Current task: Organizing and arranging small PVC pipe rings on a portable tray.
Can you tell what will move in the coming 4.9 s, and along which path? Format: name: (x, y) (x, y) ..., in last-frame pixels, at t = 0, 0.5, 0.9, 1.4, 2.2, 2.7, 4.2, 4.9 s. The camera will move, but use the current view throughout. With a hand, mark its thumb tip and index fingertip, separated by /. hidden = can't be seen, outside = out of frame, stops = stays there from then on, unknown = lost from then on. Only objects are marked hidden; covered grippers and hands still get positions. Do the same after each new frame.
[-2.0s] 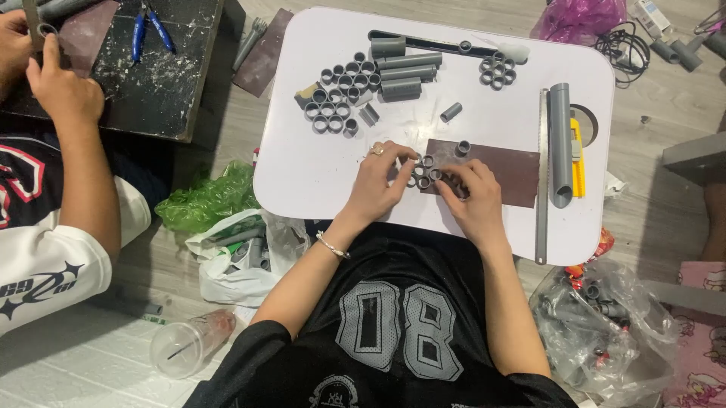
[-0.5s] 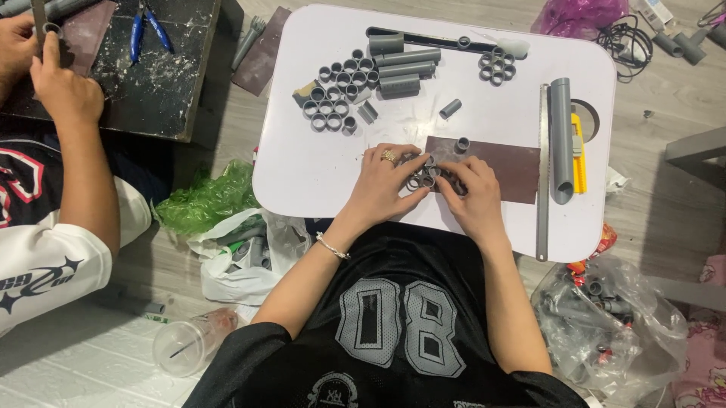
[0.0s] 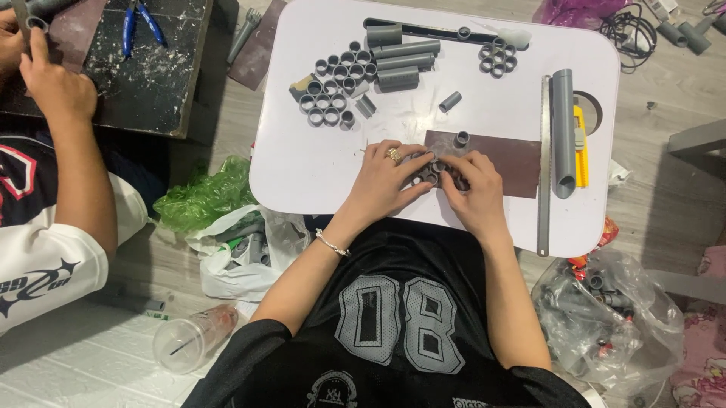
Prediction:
small cluster of gray PVC rings: (424, 171) (424, 170) (423, 169) (421, 169) (409, 163) (402, 184) (446, 176) (426, 166)
left hand: (432, 187)/(433, 156) (431, 185)/(429, 150) (432, 186)/(431, 148) (431, 187)/(425, 143) (401, 175)/(420, 161) (386, 199)/(404, 184) (430, 184)/(445, 171) (409, 179)/(422, 162)
right hand: (443, 172)/(441, 160) (442, 169)/(441, 160) (443, 167)/(441, 158) (440, 168)/(439, 159) (450, 187)/(458, 179) (446, 292)/(442, 290) (476, 235)/(484, 226) (616, 259)/(617, 260)

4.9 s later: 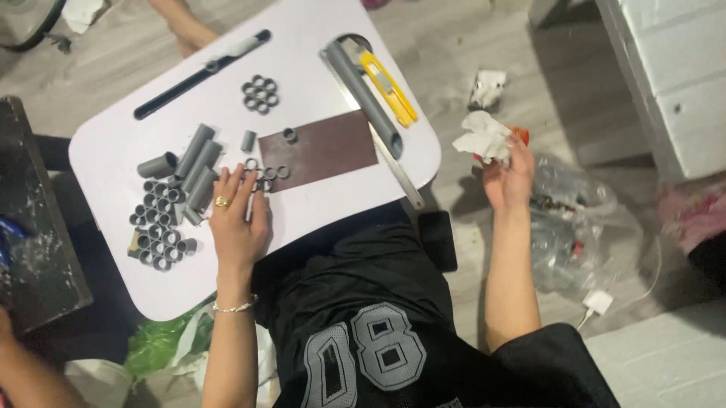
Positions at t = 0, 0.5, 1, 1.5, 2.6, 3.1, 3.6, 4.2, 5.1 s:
small cluster of gray PVC rings: (260, 176) (245, 181) (241, 188) (241, 188) (241, 188) (241, 188) (241, 188) (241, 188) (261, 173)
crumpled white tissue: (483, 136) (466, 87) (443, 69) (435, 92) outside outside outside outside (398, 25)
left hand: (262, 192)/(259, 172) (264, 196)/(255, 177) (300, 220)/(288, 192) (304, 235)/(304, 202) (313, 236)/(314, 216) (315, 238)/(316, 217) (310, 229)/(315, 208) (321, 229)/(324, 202) (288, 179)/(274, 159)
right hand: (505, 135)/(507, 135) (505, 114)/(503, 92) (443, 118)/(470, 76) (427, 134)/(453, 98) outside outside outside (418, 20)/outside (295, 169)/(292, 158)

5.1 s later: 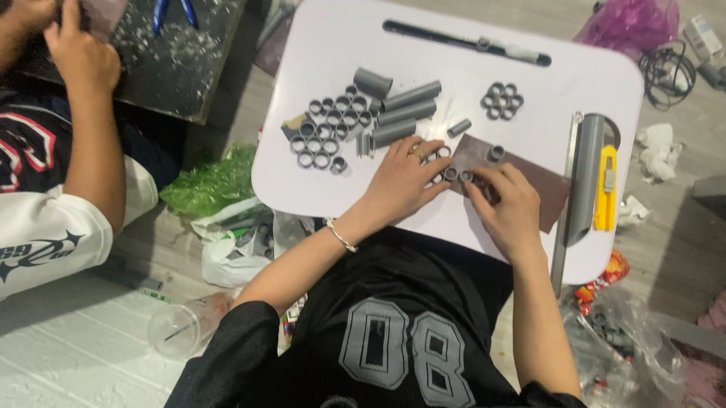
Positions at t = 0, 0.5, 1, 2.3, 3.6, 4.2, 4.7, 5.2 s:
small gray PVC ring: (466, 177) (471, 174) (468, 172) hidden (511, 187) hidden hidden (473, 169)
small cluster of gray PVC rings: (441, 165) (439, 173) (446, 179) (458, 181) (449, 173) stops
left hand: (448, 184)/(450, 158) (442, 188)/(453, 153) (450, 200)/(457, 163) (440, 195)/(457, 176) (442, 195)/(451, 173) stops
right hand: (469, 185)/(473, 174) (472, 185)/(476, 167) (466, 182)/(470, 168) (485, 187)/(485, 185) (520, 195)/(514, 184) (497, 184)/(495, 174) (472, 174)/(473, 154) (482, 181)/(483, 171)

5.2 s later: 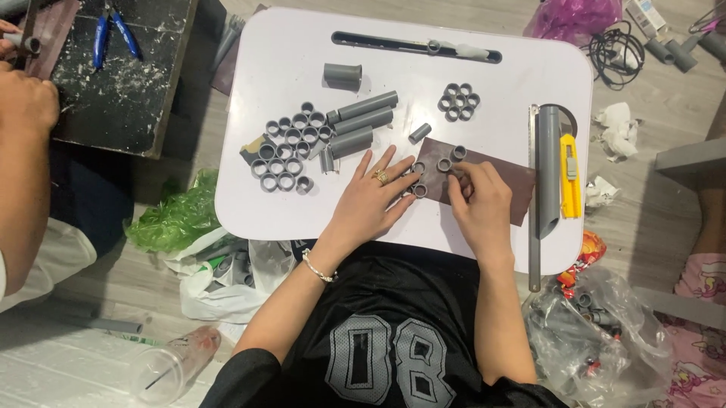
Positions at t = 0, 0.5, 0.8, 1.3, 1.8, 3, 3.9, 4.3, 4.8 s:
small gray PVC ring: (444, 165) (442, 166) (439, 178) (434, 205) (439, 205) (446, 210) (469, 202) (476, 243) (480, 253)
left hand: (415, 198)/(420, 175) (414, 199)/(420, 174) (414, 197)/(421, 173) (428, 206)/(437, 194) (433, 210)/(440, 197) (438, 210)/(447, 203) (417, 195)/(424, 182) stops
right hand: (453, 176)/(453, 167) (443, 173)/(450, 163) (438, 184)/(441, 172) (437, 211)/(433, 198) (442, 214)/(431, 201) (443, 222)/(439, 206) (464, 208)/(469, 185) (483, 255)/(474, 229) (493, 265)/(478, 239)

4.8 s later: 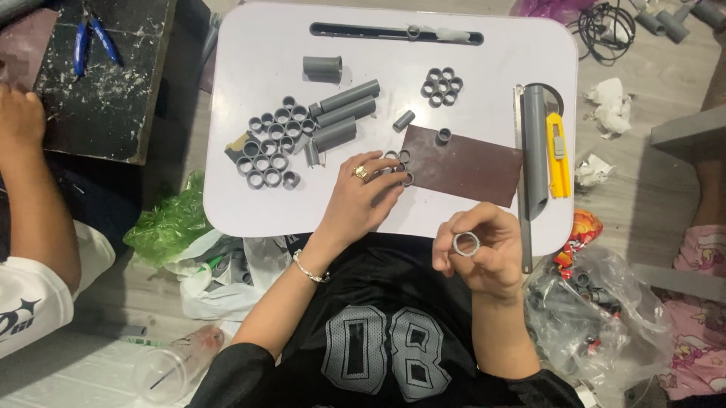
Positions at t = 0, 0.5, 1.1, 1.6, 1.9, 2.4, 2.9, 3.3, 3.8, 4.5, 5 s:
small gray PVC ring: (465, 244) (464, 240) (451, 229) (444, 221) (435, 223) (447, 169) (438, 173) (430, 176) (425, 176) stops
right hand: (477, 255)/(463, 230) (484, 244)/(459, 231) (469, 224)/(456, 231) (461, 223)/(451, 222) (427, 234)/(438, 212) (449, 175)/(450, 155) (432, 179)/(421, 162) (436, 180)/(430, 164) (422, 187)/(426, 172) (426, 192)/(428, 174) (424, 184)/(425, 178)

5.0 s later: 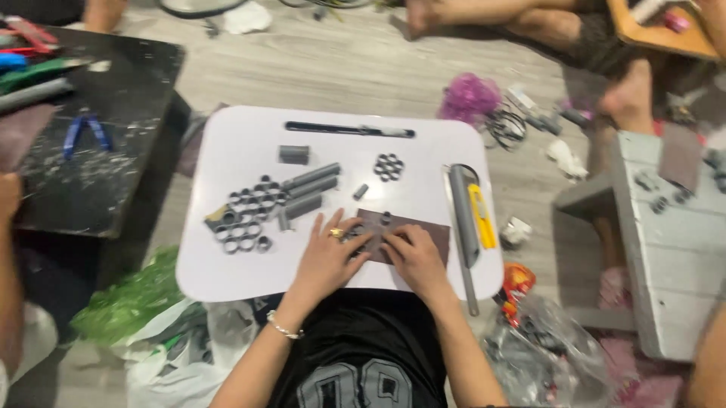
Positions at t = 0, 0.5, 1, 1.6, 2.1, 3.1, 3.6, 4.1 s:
small gray PVC ring: (386, 241) (388, 242) (387, 244) (398, 253) (409, 257) (407, 261) (390, 237) hidden
right hand: (384, 245)/(385, 239) (395, 247)/(394, 232) (386, 252)/(387, 237) (399, 260)/(401, 241) (414, 262)/(410, 246) (411, 268)/(412, 247) (392, 243)/(391, 240) (395, 236)/(391, 229)

